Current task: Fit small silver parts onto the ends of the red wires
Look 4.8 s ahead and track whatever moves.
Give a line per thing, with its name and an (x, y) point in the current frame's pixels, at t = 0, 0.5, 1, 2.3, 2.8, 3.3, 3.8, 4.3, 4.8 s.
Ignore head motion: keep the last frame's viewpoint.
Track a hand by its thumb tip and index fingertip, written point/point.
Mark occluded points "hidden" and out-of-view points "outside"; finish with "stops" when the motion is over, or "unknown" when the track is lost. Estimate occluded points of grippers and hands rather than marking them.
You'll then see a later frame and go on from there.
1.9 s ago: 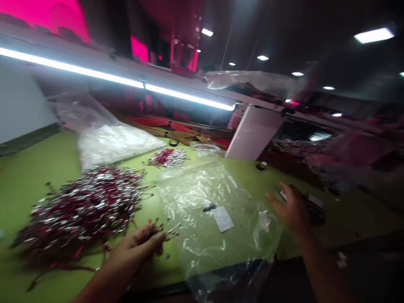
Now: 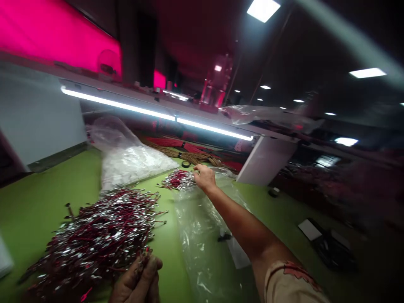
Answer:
bunch of short red wires: hidden hidden hidden (202, 245) (201, 245) (205, 228) (218, 219) (224, 208) (228, 212)
small black cardboard box: (324, 245) (336, 252) (290, 239) (222, 256) (218, 252) (214, 239) (222, 228) (226, 219) (228, 223)
right hand: (192, 174)/(194, 169) (331, 233)/(335, 231) (297, 244)/(288, 222) (231, 272)/(214, 230) (226, 261)/(212, 234) (228, 238)/(215, 227) (228, 228)/(222, 218) (236, 221)/(227, 211) (240, 222)/(228, 213)

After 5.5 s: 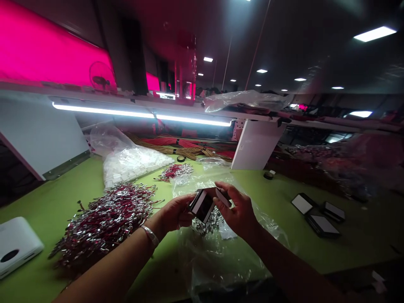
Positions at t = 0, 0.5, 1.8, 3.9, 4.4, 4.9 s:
small black cardboard box: (204, 205) (184, 202) (189, 215) outside hidden hidden
left hand: (198, 195)/(193, 208) (175, 196)/(171, 210) (179, 208)/(172, 225) unknown
right hand: (216, 200)/(215, 184) (211, 233)/(211, 239) (213, 212)/(211, 219) outside unknown

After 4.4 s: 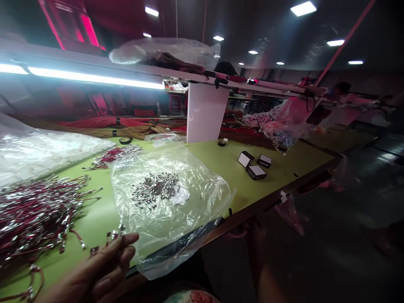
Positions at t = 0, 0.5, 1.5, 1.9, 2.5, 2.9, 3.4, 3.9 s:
bunch of short red wires: hidden hidden (82, 264) (70, 271) (77, 261) (83, 264) (76, 271) (72, 264)
small silver fuse: hidden hidden hidden hidden (139, 212) (113, 232) (98, 252) (110, 250)

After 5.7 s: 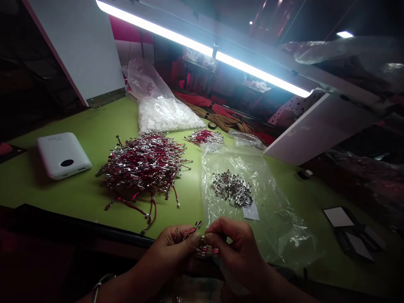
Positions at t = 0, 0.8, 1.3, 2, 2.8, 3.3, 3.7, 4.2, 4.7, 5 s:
bunch of short red wires: (197, 239) (188, 222) (183, 225) (188, 237) (193, 229) (192, 233) (192, 236) (193, 250) (192, 234) (192, 233)
small silver fuse: hidden (217, 194) (218, 198) (200, 233) hidden hidden hidden hidden hidden hidden
small silver fuse: hidden hidden hidden hidden hidden (204, 220) (203, 226) (201, 243) hidden hidden
left hand: (205, 234)/(200, 253) (197, 220)/(189, 230) (196, 224)/(194, 237) (204, 238)/(198, 256) (202, 225)/(202, 236) (203, 229)/(198, 244) (204, 233)/(194, 249) (205, 245)/(194, 265) (200, 229)/(194, 244) (199, 230)/(193, 245)
right hand: (208, 237)/(209, 247) (219, 204)/(215, 206) (218, 199)/(217, 204) (201, 235)/(203, 238) (219, 191)/(213, 192) (207, 213)/(211, 216) (209, 222)/(211, 227) (204, 236)/(208, 242) (225, 193)/(220, 197) (225, 197)/(224, 201)

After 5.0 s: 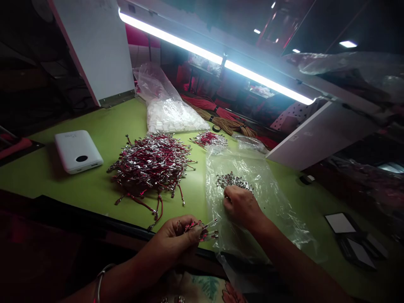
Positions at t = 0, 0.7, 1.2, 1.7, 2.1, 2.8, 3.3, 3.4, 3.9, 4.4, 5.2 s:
bunch of short red wires: (198, 229) (201, 238) (202, 240) (203, 254) (201, 240) (205, 231) (206, 234) (206, 234) (206, 236) (204, 240) (203, 229)
small silver fuse: (225, 195) (207, 226) (207, 231) hidden hidden hidden hidden hidden hidden hidden hidden
small silver fuse: hidden hidden hidden hidden hidden (227, 194) (211, 224) (211, 224) (212, 226) (211, 235) hidden
left hand: (205, 226)/(198, 240) (212, 234)/(200, 257) (213, 238)/(208, 256) (210, 252)/(212, 264) (210, 233)/(198, 248) (208, 226)/(199, 242) (211, 228)/(203, 244) (211, 229)/(203, 245) (211, 226)/(202, 243) (211, 232)/(199, 253) (203, 224)/(197, 238)
right hand: (229, 198)/(227, 202) (208, 222)/(212, 224) (209, 232)/(207, 231) (201, 236)/(197, 241) (204, 228)/(206, 227) (227, 197)/(227, 199) (212, 221)/(215, 223) (214, 220)/(217, 222) (216, 221)/(219, 223) (216, 234)/(214, 240) (232, 196)/(225, 195)

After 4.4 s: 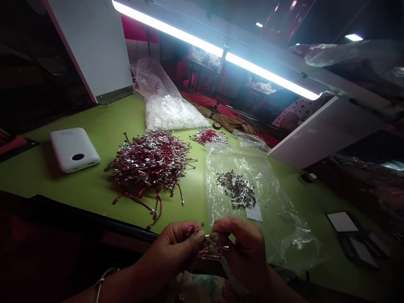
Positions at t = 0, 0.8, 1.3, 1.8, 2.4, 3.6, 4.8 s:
bunch of short red wires: (203, 242) (203, 229) (205, 239) (205, 250) (205, 238) (208, 269) (213, 131)
small silver fuse: hidden (226, 185) (204, 224) (203, 237) hidden hidden hidden
left hand: (210, 233)/(199, 254) (203, 225)/(197, 239) (207, 233)/(199, 252) (207, 240)/(197, 263) (206, 232)/(196, 244) (212, 250)/(213, 274) (217, 131)/(218, 127)
right hand: (216, 235)/(214, 241) (233, 195)/(226, 194) (205, 220)/(209, 222) (205, 232)/(210, 237) (231, 193)/(227, 195) (201, 243)/(205, 250) unknown

